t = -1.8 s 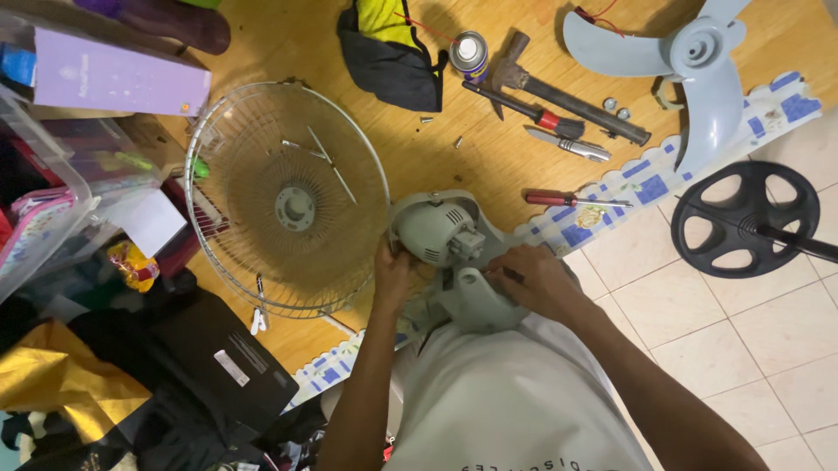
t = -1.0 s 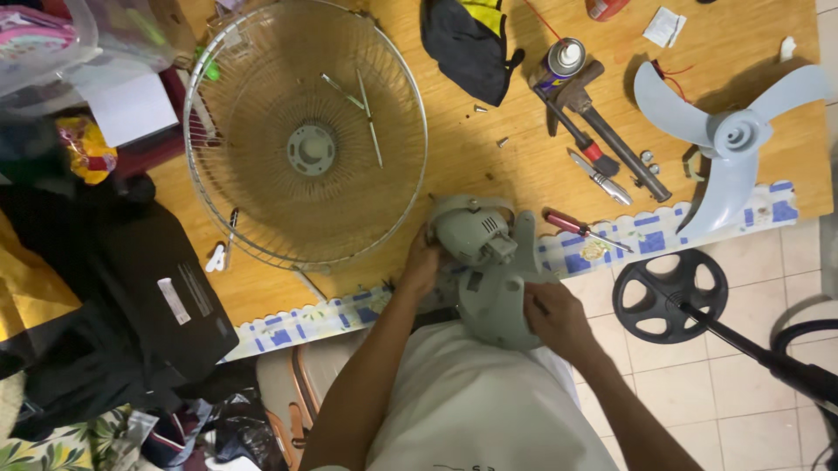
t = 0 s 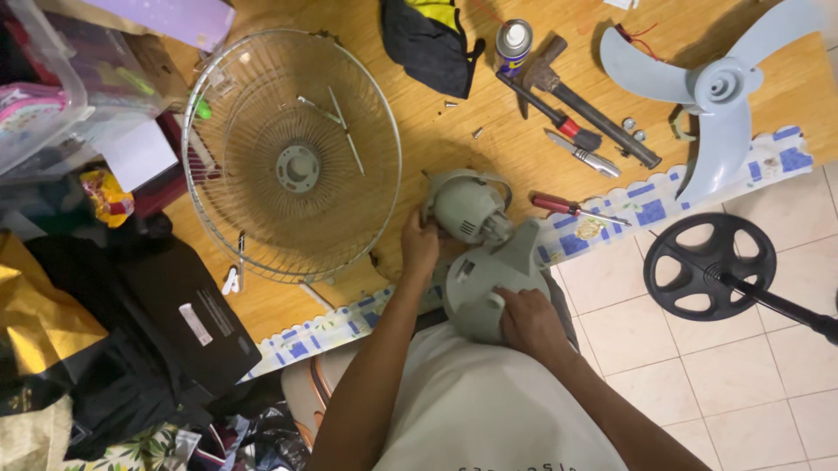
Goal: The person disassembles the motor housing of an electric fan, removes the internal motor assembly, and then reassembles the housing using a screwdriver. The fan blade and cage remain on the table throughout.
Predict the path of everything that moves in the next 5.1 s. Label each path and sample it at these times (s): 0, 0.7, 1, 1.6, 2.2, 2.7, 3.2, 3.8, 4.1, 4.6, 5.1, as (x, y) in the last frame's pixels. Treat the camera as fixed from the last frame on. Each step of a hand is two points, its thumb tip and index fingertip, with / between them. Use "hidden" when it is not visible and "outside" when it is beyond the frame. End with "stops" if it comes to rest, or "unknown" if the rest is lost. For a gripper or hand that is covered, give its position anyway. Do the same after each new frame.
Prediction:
grey fan motor housing: (467, 209) (475, 171) (475, 171) (475, 171) (475, 171) (489, 169) (469, 174) (478, 225) stops
grey fan base with U-shaped bracket: (491, 290) (495, 282) (493, 282) (489, 282) (487, 281) (492, 290) (492, 284) (486, 300) (478, 297) (474, 291) (470, 289)
left hand: (432, 221)/(434, 204) (463, 269)/(433, 240) (475, 291)/(440, 263) (472, 289)/(448, 259) (471, 286)/(442, 259) (517, 189)/(469, 141) (478, 192)/(441, 131) (467, 239)/(446, 179) stops
right hand: (508, 308)/(497, 290) (515, 316)/(497, 289) (511, 310)/(497, 289) (497, 286)/(496, 281) (496, 293)/(493, 284) (504, 289)/(496, 282) (513, 281)/(515, 280) (505, 280)/(501, 280) (498, 275)/(495, 280) (495, 270)/(491, 280) (492, 269)/(487, 273)

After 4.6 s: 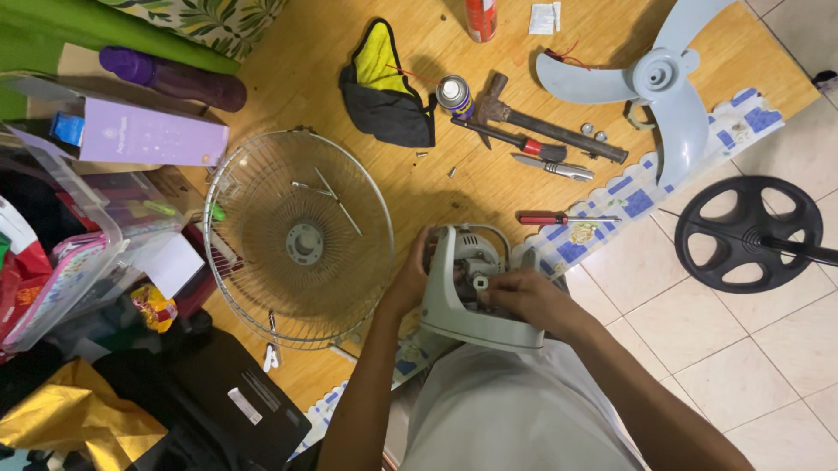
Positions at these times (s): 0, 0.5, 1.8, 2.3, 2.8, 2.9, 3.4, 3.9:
grey fan motor housing: (471, 259) (472, 259) (475, 260) (473, 264) (463, 252) (461, 253) (458, 258) (448, 262)
grey fan base with U-shaped bracket: (474, 321) (470, 319) (469, 316) (464, 323) (452, 304) (452, 304) (454, 320) (441, 327)
left hand: (459, 274)/(428, 224) (458, 278)/(432, 225) (463, 280)/(438, 223) (461, 285)/(443, 223) (448, 257)/(441, 221) (442, 250)/(441, 221) (431, 286)/(425, 271) (428, 280)/(420, 277)
right hand: (487, 297)/(488, 306) (485, 296)/(484, 300) (483, 298)/(495, 295) (478, 309)/(492, 273) (468, 285)/(479, 261) (466, 285)/(475, 261) (463, 293)/(472, 277) (445, 299)/(456, 283)

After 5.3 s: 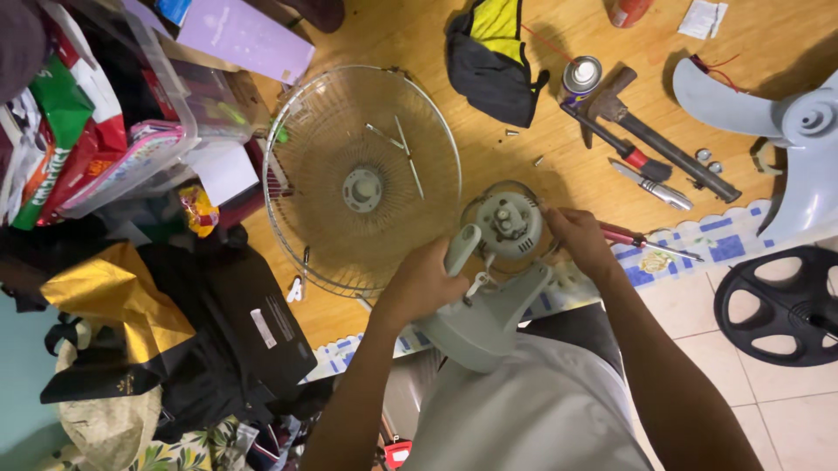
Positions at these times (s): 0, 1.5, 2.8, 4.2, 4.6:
grey fan motor housing: (508, 224) (500, 255) (506, 254) stops
left hand: (466, 279)/(459, 252) (459, 249)/(458, 237) (476, 264)/(474, 247) (475, 264)/(478, 250) (475, 255)/(478, 242)
right hand: (545, 208)/(545, 231) (527, 231)/(536, 251) stops

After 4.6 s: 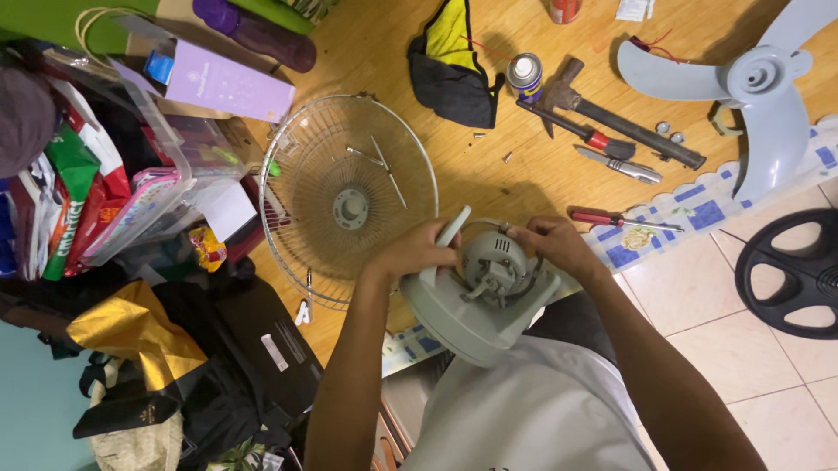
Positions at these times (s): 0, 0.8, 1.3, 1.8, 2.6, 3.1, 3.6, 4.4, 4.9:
grey fan motor housing: (496, 262) (500, 265) (500, 261) (511, 245) (482, 246) (482, 252) (483, 249) (478, 261) (474, 263)
grey fan base with U-shaped bracket: (469, 323) (472, 329) (475, 338) (489, 341) (493, 325) (494, 326) (479, 332) (496, 325) (497, 329)
left hand: (457, 261)/(459, 249) (454, 272)/(460, 260) (455, 279)/(457, 266) (448, 299)/(445, 282) (452, 279)/(427, 256) (446, 286)/(417, 270) (439, 267)/(439, 256) (469, 302)/(444, 285) (484, 311)/(481, 304)
right hand: (512, 233)/(528, 249) (514, 234)/(531, 249) (510, 229)/(531, 245) (525, 209)/(542, 229) (495, 213)/(514, 231) (496, 219)/(515, 237) (496, 218)/(514, 234) (492, 232)/(517, 249) (488, 236)/(511, 252)

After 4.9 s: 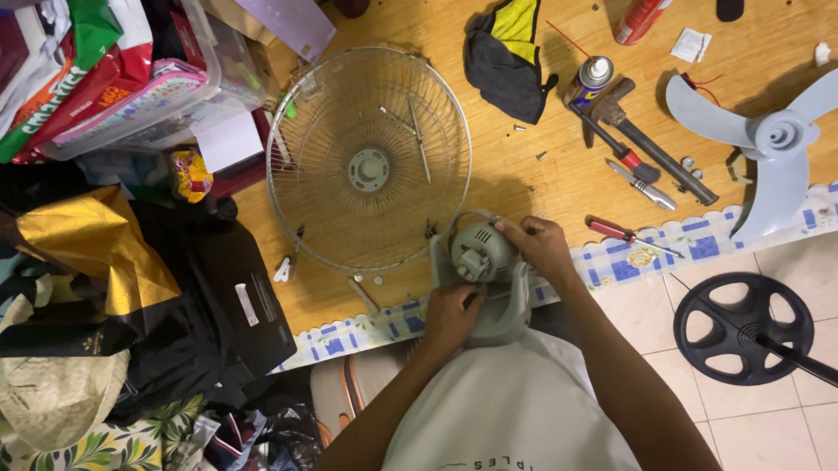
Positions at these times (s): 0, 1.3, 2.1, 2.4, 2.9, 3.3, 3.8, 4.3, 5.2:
grey fan motor housing: (481, 250) (536, 250) (512, 247) (512, 248) (519, 246) (521, 240) (523, 233) (528, 227) (522, 226)
grey fan base with U-shaped bracket: (492, 318) (522, 325) (507, 317) (506, 317) (517, 314) (520, 308) (524, 299) stops
left hand: (483, 298)/(480, 291) (522, 292)/(516, 290) (500, 283)/(494, 281) (501, 280)/(493, 279) (508, 276)/(500, 271) (508, 270)/(498, 266) (511, 261)/(502, 256) (516, 267)/(510, 265) (507, 266)/(502, 263)
right hand: (501, 226)/(518, 247) (557, 219)/(567, 245) (529, 220)/(540, 246) (533, 221)/(534, 246) (567, 215)/(542, 234) (570, 218)/(547, 222) (560, 226)/(549, 223) (564, 214)/(547, 213) (583, 250)/(559, 272)

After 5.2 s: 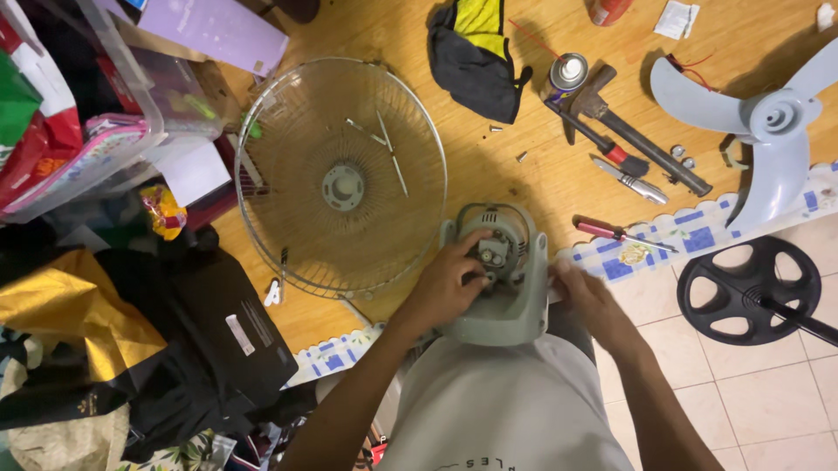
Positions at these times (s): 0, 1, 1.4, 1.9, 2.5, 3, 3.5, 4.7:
grey fan motor housing: (495, 241) (490, 254) (491, 253) (490, 250) (498, 254) stops
grey fan base with U-shaped bracket: (500, 319) (491, 331) (492, 332) (494, 327) (501, 335) stops
left hand: (485, 285)/(479, 281) (476, 298)/(475, 293) (476, 301)/(475, 298) (476, 296)/(475, 292) (482, 303)/(482, 300) (485, 305)/(484, 303) (489, 306)/(486, 304) (485, 315)/(483, 313)
right hand: (560, 260)/(540, 281) (533, 277)/(528, 267) (531, 266)/(522, 255) (537, 269)/(536, 264) (544, 280)/(540, 268) (547, 277)/(541, 268) (549, 272)/(537, 266) (538, 265)/(529, 261)

